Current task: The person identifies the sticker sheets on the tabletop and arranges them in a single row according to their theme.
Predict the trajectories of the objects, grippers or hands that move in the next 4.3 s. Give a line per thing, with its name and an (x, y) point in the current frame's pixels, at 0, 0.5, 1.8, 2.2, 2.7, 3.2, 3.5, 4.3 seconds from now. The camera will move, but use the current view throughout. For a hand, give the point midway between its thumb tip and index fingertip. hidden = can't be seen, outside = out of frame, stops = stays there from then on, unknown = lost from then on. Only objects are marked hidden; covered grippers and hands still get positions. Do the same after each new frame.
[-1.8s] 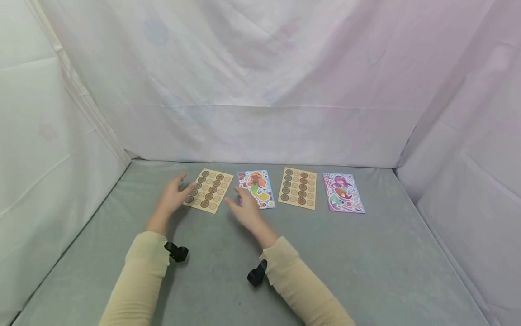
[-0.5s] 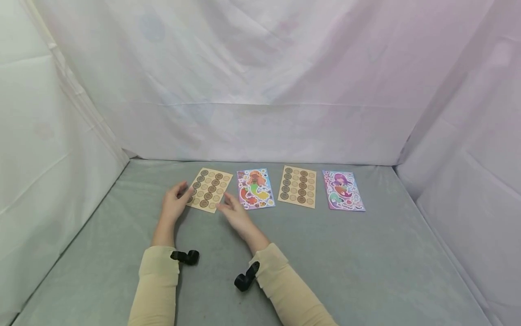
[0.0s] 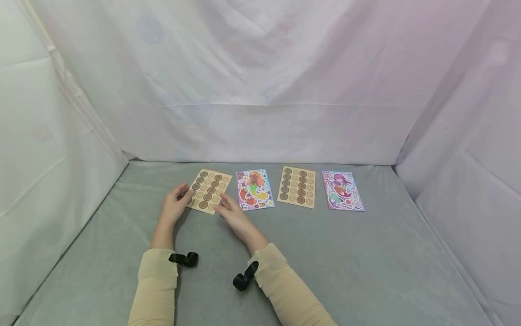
right hand: (218, 200) (220, 199) (223, 198) (224, 198) (225, 198) (226, 197) (226, 197) (230, 198)

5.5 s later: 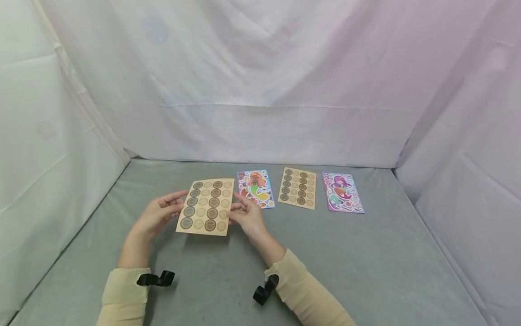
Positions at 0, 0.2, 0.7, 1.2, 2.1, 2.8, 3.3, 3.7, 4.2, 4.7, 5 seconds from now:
tan sticker sheet with round stickers: (207, 206) (204, 208) (202, 215) (200, 222) (195, 232) (190, 241) (188, 244) stops
left hand: (184, 200) (183, 202) (180, 210) (177, 214) (175, 223) (172, 231) stops
right hand: (228, 205) (227, 206) (225, 211) (223, 218) (218, 227) (213, 234) (211, 238) stops

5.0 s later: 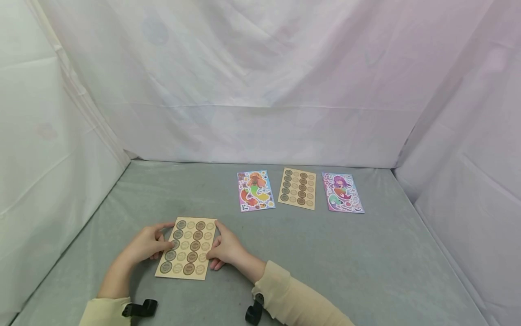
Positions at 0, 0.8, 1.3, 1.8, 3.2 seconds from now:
left hand: (173, 236) (173, 235) (172, 232) (170, 223) (204, 204)
right hand: (210, 241) (209, 240) (209, 238) (215, 232) (249, 209)

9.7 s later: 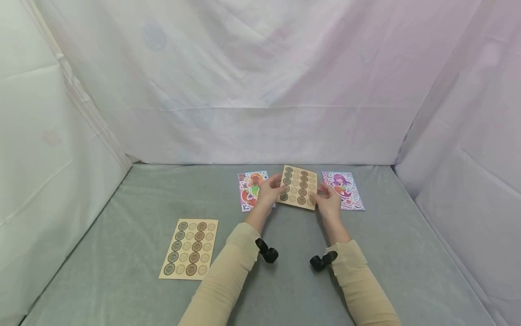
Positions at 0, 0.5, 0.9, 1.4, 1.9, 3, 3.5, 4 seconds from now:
tan sticker sheet with round stickers: (298, 187) (300, 187) (300, 189) (299, 192) (296, 189) (290, 190) (285, 192) (279, 196)
left hand: (286, 181) (286, 180) (284, 181) (280, 185) (278, 185) (272, 186) (266, 187) (259, 191)
right hand: (317, 189) (320, 188) (321, 189) (320, 190) (318, 189) (312, 188) (306, 190) (300, 194)

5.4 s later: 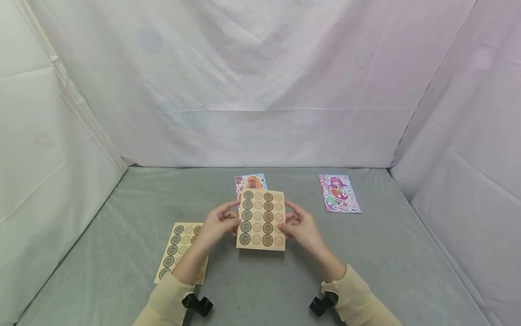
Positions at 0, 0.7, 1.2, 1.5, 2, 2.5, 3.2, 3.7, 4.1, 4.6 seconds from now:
tan sticker sheet with round stickers: (262, 219) (256, 229) (250, 234) (246, 238) (245, 246) (244, 249) (241, 253) stops
left hand: (240, 212) (234, 222) (228, 229) (225, 233) (223, 240) (223, 243) (220, 248) stops
right hand: (283, 215) (275, 223) (270, 228) (267, 232) (266, 239) (264, 242) (262, 243) stops

